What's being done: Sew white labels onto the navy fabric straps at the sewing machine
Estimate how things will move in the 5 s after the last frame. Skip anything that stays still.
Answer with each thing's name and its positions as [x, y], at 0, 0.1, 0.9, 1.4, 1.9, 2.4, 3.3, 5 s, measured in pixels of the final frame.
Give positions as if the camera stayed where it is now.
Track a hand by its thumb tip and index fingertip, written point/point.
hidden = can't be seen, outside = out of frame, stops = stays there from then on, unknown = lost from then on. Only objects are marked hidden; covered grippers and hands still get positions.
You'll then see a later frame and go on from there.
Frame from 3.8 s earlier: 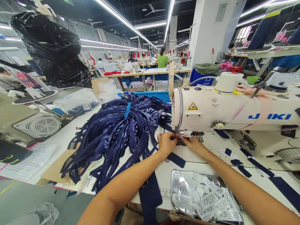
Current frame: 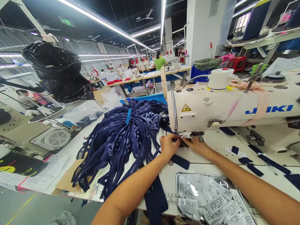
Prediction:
left hand: [178, 140]/[181, 141] [178, 140]/[181, 141] [178, 139]/[180, 140] [178, 140]/[180, 140] [178, 141]/[181, 140] [177, 141]/[180, 142] [189, 154]/[195, 152] [188, 159]/[189, 159]

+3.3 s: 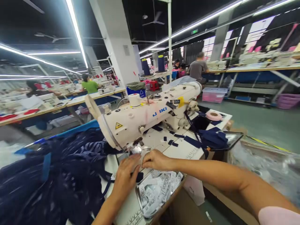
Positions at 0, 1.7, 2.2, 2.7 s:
left hand: [139, 166]/[143, 160] [142, 171]/[144, 171] [145, 175]/[146, 177] [137, 172]/[140, 175]

